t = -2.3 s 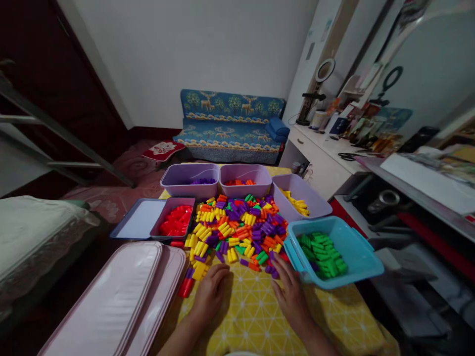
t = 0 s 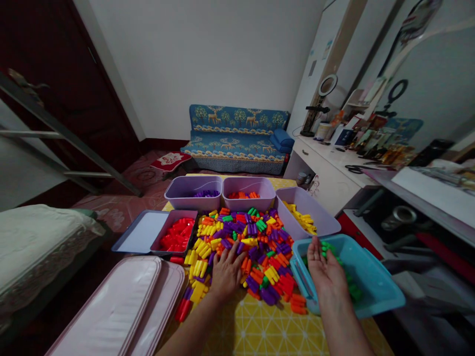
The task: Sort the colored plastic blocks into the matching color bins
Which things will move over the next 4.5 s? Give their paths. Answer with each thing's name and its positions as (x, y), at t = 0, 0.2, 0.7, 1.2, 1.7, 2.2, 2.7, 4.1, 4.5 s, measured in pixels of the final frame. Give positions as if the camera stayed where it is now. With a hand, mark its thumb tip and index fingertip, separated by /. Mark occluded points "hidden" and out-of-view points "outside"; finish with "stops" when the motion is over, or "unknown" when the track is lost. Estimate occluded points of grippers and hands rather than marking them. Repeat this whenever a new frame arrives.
purple block: hidden hidden hidden hidden (228, 222) (230, 225) (207, 194) hidden hidden
left hand: (237, 268)/(247, 252) (237, 269)/(246, 252) (237, 266)/(247, 254) (234, 229)/(240, 222) (226, 219)/(227, 218) (225, 224)/(222, 226) (202, 190)/(203, 188) (216, 231)/(221, 227) (218, 231)/(220, 218)
right hand: (325, 251)/(321, 243) (315, 241)/(305, 236) (261, 253)/(255, 239) (259, 249)/(253, 237) stops

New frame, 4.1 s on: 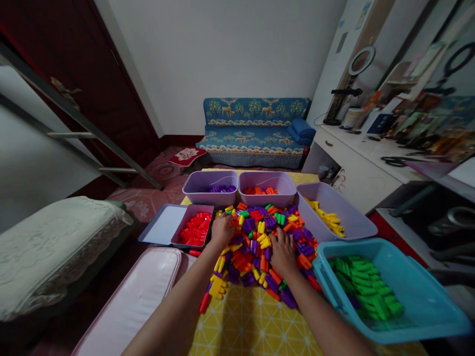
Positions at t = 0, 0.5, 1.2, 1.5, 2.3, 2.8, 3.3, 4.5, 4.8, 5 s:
orange block: (234, 222) (235, 221) (250, 206) hidden hidden hidden hidden hidden hidden hidden
red block: (256, 216) (256, 216) (256, 216) (256, 216) (253, 215) (238, 215) (200, 213) hidden hidden hidden
purple block: hidden hidden hidden hidden hidden hidden hidden (241, 222) (243, 223) (237, 212)
left hand: (233, 227)/(238, 223) (235, 227)/(237, 214) (246, 199)/(248, 206) unknown

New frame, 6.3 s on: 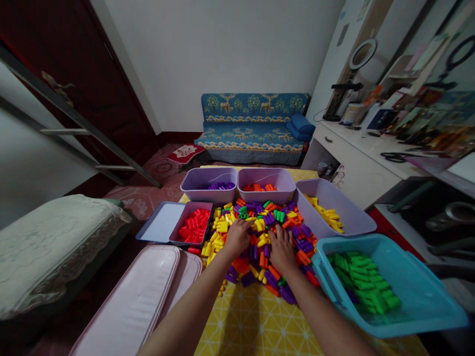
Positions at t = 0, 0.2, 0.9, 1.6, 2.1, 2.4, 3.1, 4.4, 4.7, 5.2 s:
yellow block: (258, 225) (252, 224) (252, 224) (263, 222) (313, 203) hidden hidden hidden hidden hidden
green block: (279, 216) (279, 216) (279, 216) (279, 216) (279, 216) (279, 216) (279, 216) (328, 230) hidden hidden
right hand: (276, 246)/(269, 233) (275, 248)/(267, 234) (268, 232)/(262, 223) (264, 223)/(264, 223) (318, 205)/(315, 204) (283, 215)/(283, 213) (265, 237)/(262, 231) (322, 229)/(320, 230) (342, 241)/(326, 232) (271, 236)/(268, 235)

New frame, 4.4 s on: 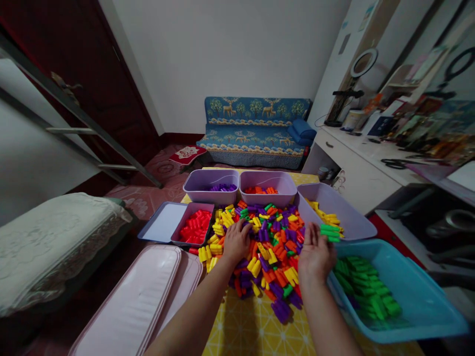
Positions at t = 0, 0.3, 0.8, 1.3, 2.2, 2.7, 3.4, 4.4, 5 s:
yellow block: hidden hidden (256, 225) (256, 225) (256, 225) (256, 225) (254, 225) (317, 205) (320, 210)
left hand: (247, 236)/(252, 225) (247, 236)/(253, 225) (248, 235)/(252, 226) (240, 220)/(240, 217) (230, 202)/(230, 198) (234, 226)/(241, 223) (249, 230)/(249, 223) stops
right hand: (324, 233)/(322, 234) (344, 245)/(327, 236) (272, 239)/(269, 238) (272, 240)/(269, 239) (271, 241)/(269, 239) (271, 241)/(269, 240) (270, 239)/(268, 236) (310, 204)/(310, 206) (318, 214)/(315, 211)

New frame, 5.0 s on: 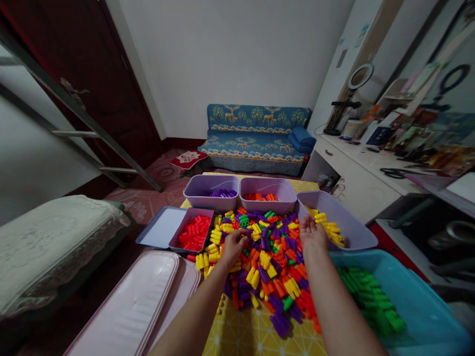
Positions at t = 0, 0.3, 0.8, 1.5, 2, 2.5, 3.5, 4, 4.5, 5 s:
orange block: hidden hidden hidden (273, 221) (257, 198) hidden hidden hidden hidden hidden
yellow block: hidden hidden hidden hidden hidden hidden (242, 233) (253, 236) (258, 232) hidden
left hand: (247, 238)/(249, 234) (247, 238)/(249, 234) (251, 235)/(257, 233) (274, 232)/(278, 228) (260, 202)/(254, 194) (241, 220)/(244, 208) (238, 234)/(240, 230) (249, 236)/(250, 232) (252, 239)/(253, 233) (250, 242)/(253, 234)
right hand: (318, 222)/(314, 219) (309, 223)/(299, 223) (272, 247)/(267, 246) (271, 248)/(267, 242) (271, 248)/(267, 247) (271, 248)/(267, 246) (270, 248)/(267, 248) (269, 244)/(265, 241) (261, 236)/(262, 234) (306, 214)/(303, 218)

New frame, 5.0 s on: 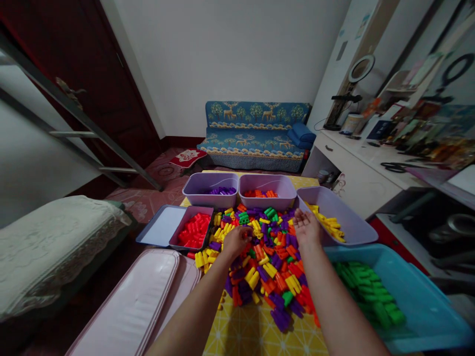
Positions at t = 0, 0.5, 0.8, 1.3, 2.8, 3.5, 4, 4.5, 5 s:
right hand: (306, 210)/(302, 214) (262, 239)/(260, 230) (254, 237)/(254, 237) (256, 244)/(254, 241) (261, 247)/(258, 238) (261, 247)/(258, 236) (260, 249)/(255, 232) (262, 251)/(255, 235) (263, 245)/(258, 239)

